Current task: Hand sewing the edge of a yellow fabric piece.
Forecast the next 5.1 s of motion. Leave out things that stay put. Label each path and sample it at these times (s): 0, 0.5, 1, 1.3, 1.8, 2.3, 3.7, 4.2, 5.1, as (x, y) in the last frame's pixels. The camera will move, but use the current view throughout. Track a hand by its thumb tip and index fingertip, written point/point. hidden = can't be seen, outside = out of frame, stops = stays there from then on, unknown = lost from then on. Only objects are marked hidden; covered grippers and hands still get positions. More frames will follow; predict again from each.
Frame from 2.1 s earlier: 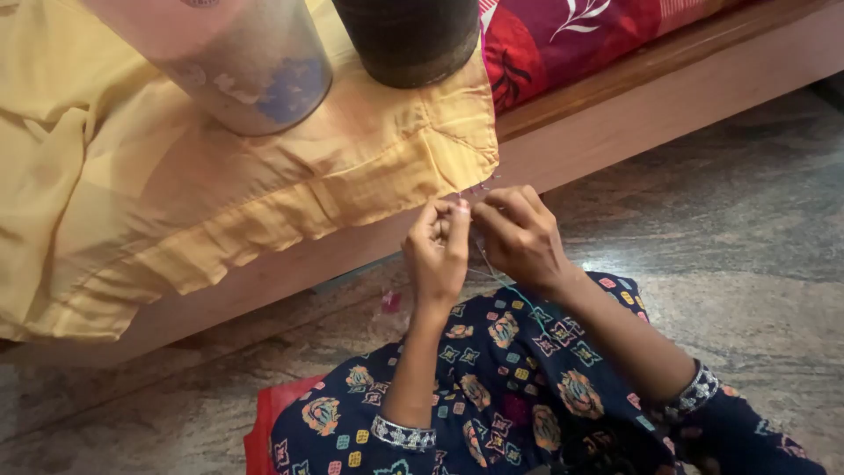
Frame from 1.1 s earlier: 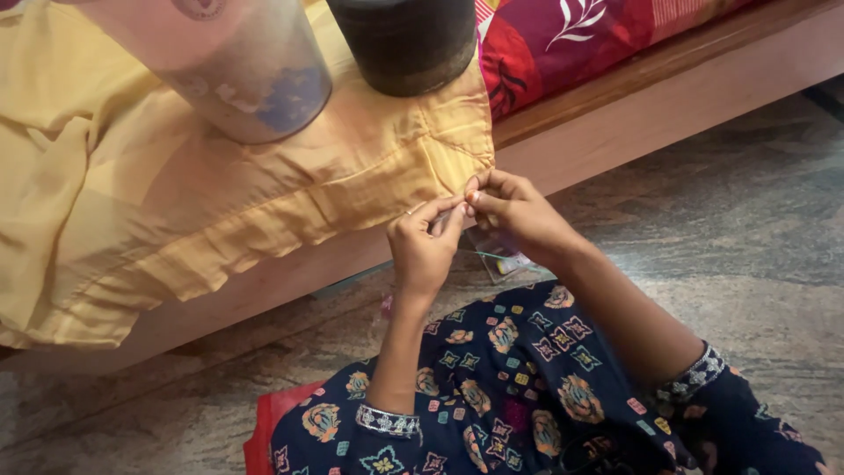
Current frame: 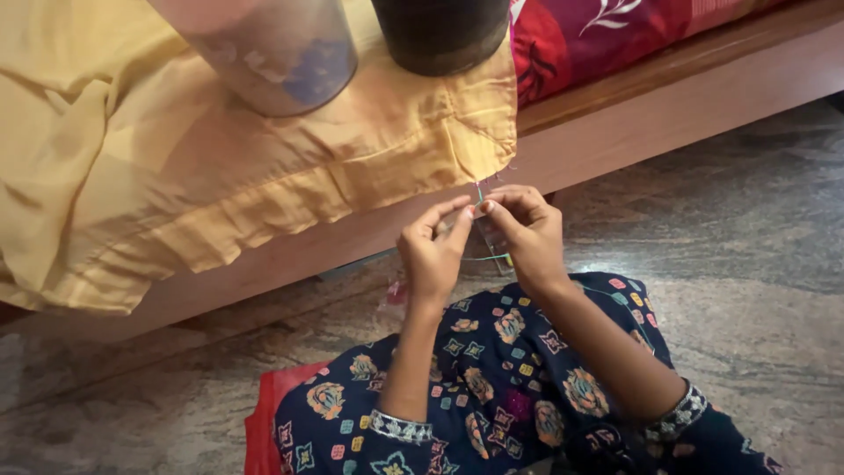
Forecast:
needle with green thread: (480, 211) (484, 207) (485, 201) (485, 202) (482, 194) (488, 248) (485, 243) (472, 209) (486, 202)
left hand: (466, 210)/(465, 199) (461, 214)/(460, 215) (477, 202)/(468, 195) (478, 204)/(474, 201) (475, 195)/(473, 206) (482, 165)/(481, 186) (480, 187)/(478, 188) (459, 218)/(458, 220) (473, 210)/(474, 216)
right hand: (490, 202)/(487, 197) (497, 198)/(492, 200) (500, 192)/(492, 194) (497, 195)/(490, 198) (507, 205)/(500, 191) (485, 213)/(479, 188) (493, 199)/(491, 188) (494, 197)/(490, 194) (493, 182)/(491, 188)

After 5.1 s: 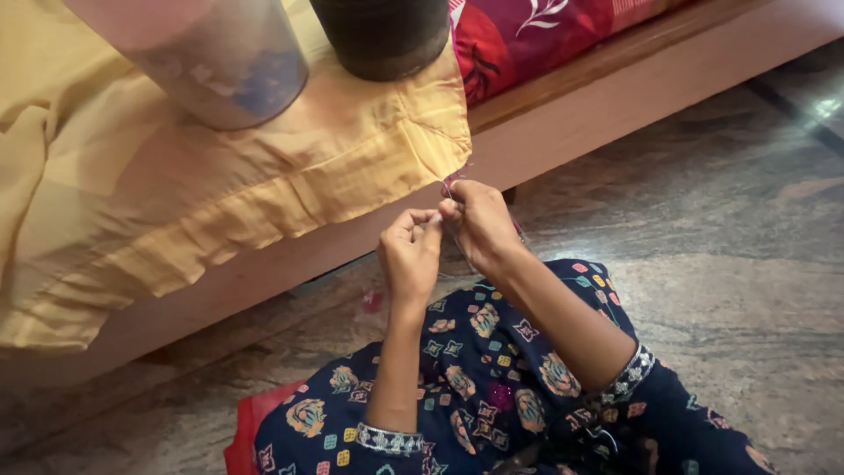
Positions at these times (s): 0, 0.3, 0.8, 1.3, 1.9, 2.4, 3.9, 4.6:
black-handled metal scissors: hidden (528, 458) (528, 458) (528, 458) (523, 452) (557, 242) (533, 221) (518, 364)
needle with green thread: (448, 205) (436, 249) (476, 220) (470, 227) (469, 227) (458, 239) (463, 240) (448, 254)
left hand: (436, 214)/(438, 220) (412, 201)/(422, 198) (429, 199)/(430, 198) (427, 212)/(430, 211) (419, 211)/(422, 210) (421, 213)/(424, 211) (422, 215)/(424, 217) (429, 206)/(416, 192)
right hand: (454, 185)/(452, 190) (449, 188)/(446, 193) (460, 279)/(465, 275) (563, 465)/(556, 446) (584, 462)/(557, 434) (580, 290)/(599, 271) (561, 261)/(590, 245) (554, 395)/(567, 383)

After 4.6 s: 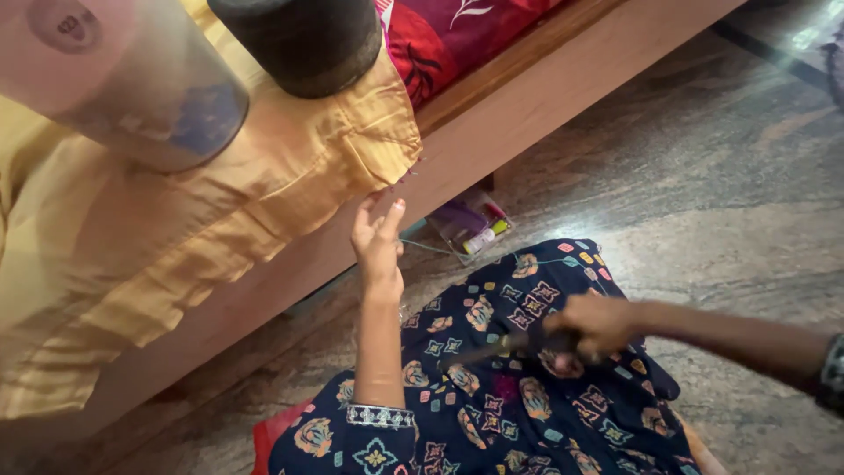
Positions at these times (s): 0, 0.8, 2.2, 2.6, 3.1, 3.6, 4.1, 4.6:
black-handled metal scissors: (514, 344) (518, 412) stops
needle with green thread: (429, 247) (560, 288) (468, 247) (426, 268) (420, 276) (425, 275) (429, 277) (436, 247)
left hand: (400, 203)/(386, 191) (369, 314)/(363, 301) (470, 336)/(467, 330) (417, 284)/(417, 277) (411, 279)/(415, 272) (424, 281)/(425, 273) (434, 279)/(429, 276) (429, 270)/(432, 268)
right hand: (555, 369)/(568, 354) (583, 340)/(566, 336) (479, 252)/(473, 243) (437, 267)/(435, 261) (434, 280)/(431, 274) (434, 277)/(433, 272) (441, 278)/(431, 272) (446, 237)/(442, 236)

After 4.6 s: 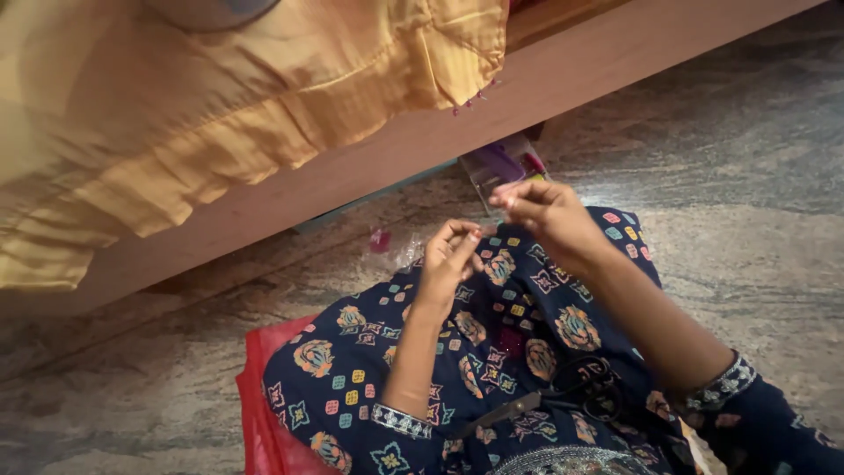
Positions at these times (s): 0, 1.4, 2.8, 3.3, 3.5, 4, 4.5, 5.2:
needle with green thread: (491, 211) (453, 181) (445, 176) (442, 176) (441, 178) (445, 178) (446, 181) (447, 187)
left hand: (476, 234)/(478, 232) (423, 140)/(421, 152) (423, 138)/(427, 138) (421, 139)/(425, 144) (421, 141)/(425, 146) (426, 143)/(410, 134) (421, 125)/(423, 121) (423, 128)/(423, 123)
right hand: (505, 202)/(501, 200) (482, 160)/(476, 149) (452, 156)/(450, 151) (449, 157)/(446, 151) (446, 153)/(444, 149) stops

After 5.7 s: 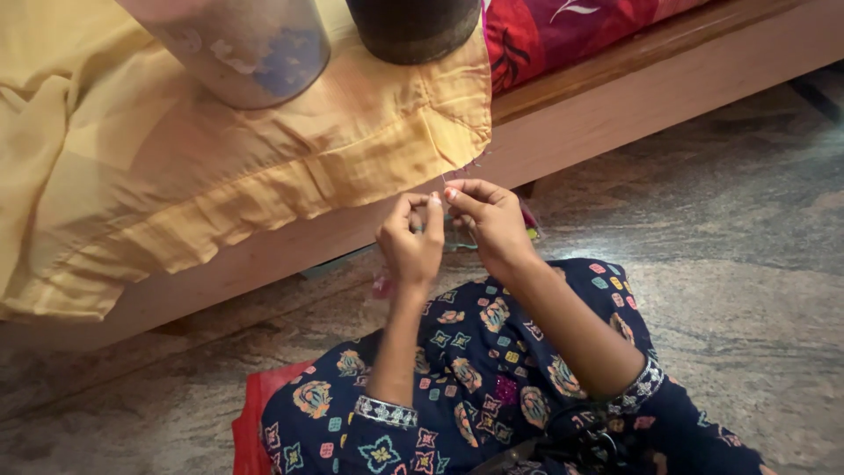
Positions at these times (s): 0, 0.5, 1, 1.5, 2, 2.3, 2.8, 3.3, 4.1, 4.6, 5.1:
needle with green thread: (448, 218) (444, 217) (446, 222) (444, 222) (445, 222) (443, 223) (458, 227) (490, 171) (553, 192) (566, 210) (572, 222)
left hand: (435, 196)/(431, 203) (433, 177)/(435, 187) (429, 183)/(433, 189) (430, 183)/(437, 191) (430, 185)/(435, 192) (429, 186)/(435, 189) (439, 183)/(442, 197) (444, 218)/(444, 209) (450, 189)/(455, 183) (444, 188)/(448, 180) (444, 184)/(448, 178)
right hand: (452, 192)/(447, 190) (451, 199)/(449, 194) (450, 198)/(448, 195) (447, 198)/(445, 195) (447, 198)/(455, 191) (448, 190)/(467, 183) (460, 158)/(456, 157) (578, 150)/(575, 154) (700, 198)/(705, 203) (761, 245)/(761, 249) (778, 277)/(777, 278)

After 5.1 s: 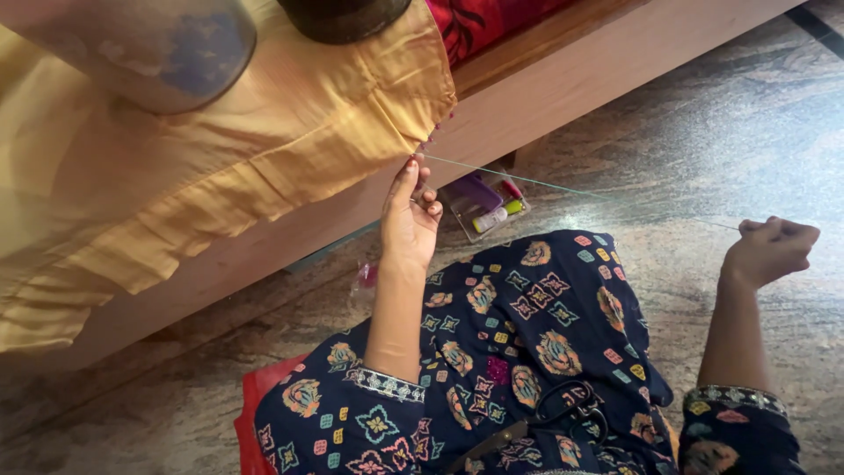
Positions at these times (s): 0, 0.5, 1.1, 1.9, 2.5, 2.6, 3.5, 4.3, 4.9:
needle with green thread: (561, 187) (530, 193) (457, 158) (419, 183) (426, 185) (442, 200) (521, 193) (495, 230) (417, 188)
left hand: (410, 168)/(415, 160) (403, 172)/(406, 166) (432, 206)/(425, 208) (428, 213)/(419, 215) (429, 210)/(428, 208) (426, 209)/(426, 208) (431, 173)/(434, 171) (410, 173)/(414, 173) (414, 188)/(415, 192)
right hand: (777, 222)/(776, 224) (722, 238)/(725, 239) (501, 158)/(492, 152) (440, 183)/(430, 181) (450, 216)/(440, 210) (466, 205)/(456, 202) (729, 262)/(733, 262) (566, 308)/(552, 291) (418, 184)/(415, 184)

